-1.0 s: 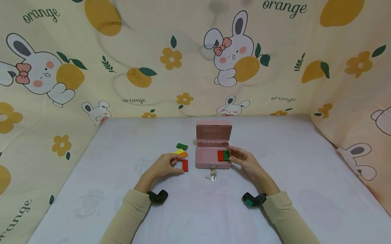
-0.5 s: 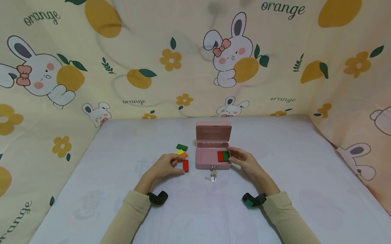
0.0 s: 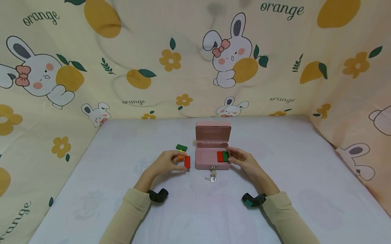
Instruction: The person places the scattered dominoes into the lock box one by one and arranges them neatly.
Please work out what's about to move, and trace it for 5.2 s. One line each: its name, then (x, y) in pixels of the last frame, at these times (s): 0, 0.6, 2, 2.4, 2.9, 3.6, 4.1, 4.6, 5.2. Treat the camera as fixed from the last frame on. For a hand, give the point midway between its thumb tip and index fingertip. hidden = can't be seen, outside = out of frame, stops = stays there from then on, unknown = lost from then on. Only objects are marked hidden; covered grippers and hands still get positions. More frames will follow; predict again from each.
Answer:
red domino: (188, 162) (191, 159) (201, 155) (203, 156) (206, 156) (208, 156) (211, 156) stops
left hand: (190, 163) (194, 160) (204, 156) (206, 156) (209, 156) (211, 157) (214, 156) stops

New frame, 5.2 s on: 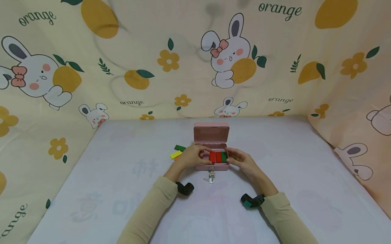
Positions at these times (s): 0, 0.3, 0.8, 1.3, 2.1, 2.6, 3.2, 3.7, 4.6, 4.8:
left hand: (215, 157) (216, 157) (216, 157) (217, 157) (217, 157) (217, 157) (216, 156) (214, 155) (205, 155) (204, 154)

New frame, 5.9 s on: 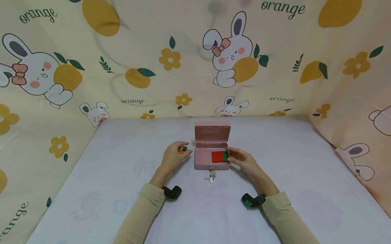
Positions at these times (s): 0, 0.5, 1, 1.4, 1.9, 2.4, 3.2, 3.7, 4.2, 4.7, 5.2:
green domino: (184, 148) (184, 148) (181, 147) (181, 147) (182, 147) (186, 150) (187, 151) (187, 150) (188, 149) (191, 148) (195, 149)
left hand: (194, 148) (188, 148) (186, 147) (185, 148) (186, 148) (191, 150) (190, 151) (191, 151) (192, 150) (194, 149) (198, 150)

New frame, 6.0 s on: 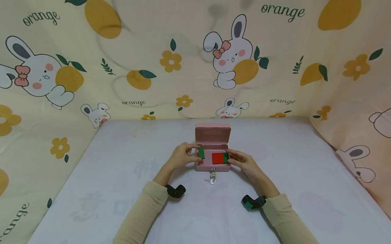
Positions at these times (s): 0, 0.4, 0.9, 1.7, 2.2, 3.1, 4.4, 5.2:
green domino: (201, 153) (204, 154) (206, 155) (209, 156) stops
left hand: (205, 154) (207, 155) (210, 156) stops

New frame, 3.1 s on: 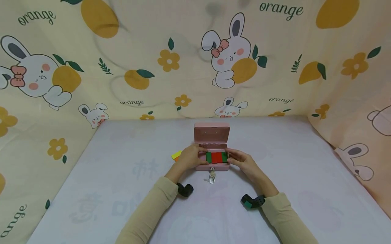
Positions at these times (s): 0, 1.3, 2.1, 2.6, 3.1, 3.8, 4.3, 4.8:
left hand: (212, 157) (212, 157) (210, 155) (207, 152) (203, 152) (196, 156) (193, 156) (189, 156)

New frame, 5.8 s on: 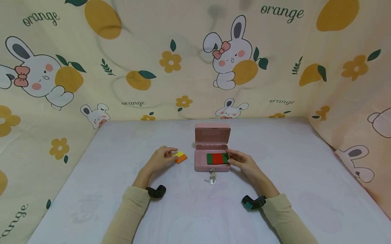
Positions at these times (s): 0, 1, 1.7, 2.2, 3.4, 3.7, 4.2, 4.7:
left hand: (182, 154) (183, 158) (182, 157) (181, 159) (183, 158) (186, 157) (188, 156) (190, 156)

